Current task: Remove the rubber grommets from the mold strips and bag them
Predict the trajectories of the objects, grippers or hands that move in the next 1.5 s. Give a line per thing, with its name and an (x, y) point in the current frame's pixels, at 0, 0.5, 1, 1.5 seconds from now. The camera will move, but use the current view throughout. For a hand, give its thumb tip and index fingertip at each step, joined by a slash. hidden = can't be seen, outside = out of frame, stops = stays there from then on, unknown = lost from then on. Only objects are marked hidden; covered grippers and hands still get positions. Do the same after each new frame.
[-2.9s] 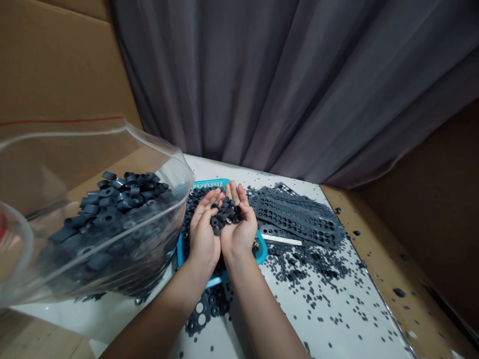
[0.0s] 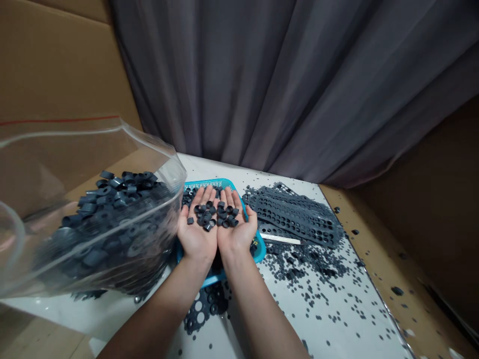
left hand: (187, 203)/(201, 189) (194, 202)/(202, 189) (217, 206)/(211, 192) (213, 203)/(206, 192)
right hand: (245, 205)/(236, 192) (248, 202)/(234, 185) (247, 201)/(236, 186) (218, 208)/(230, 189)

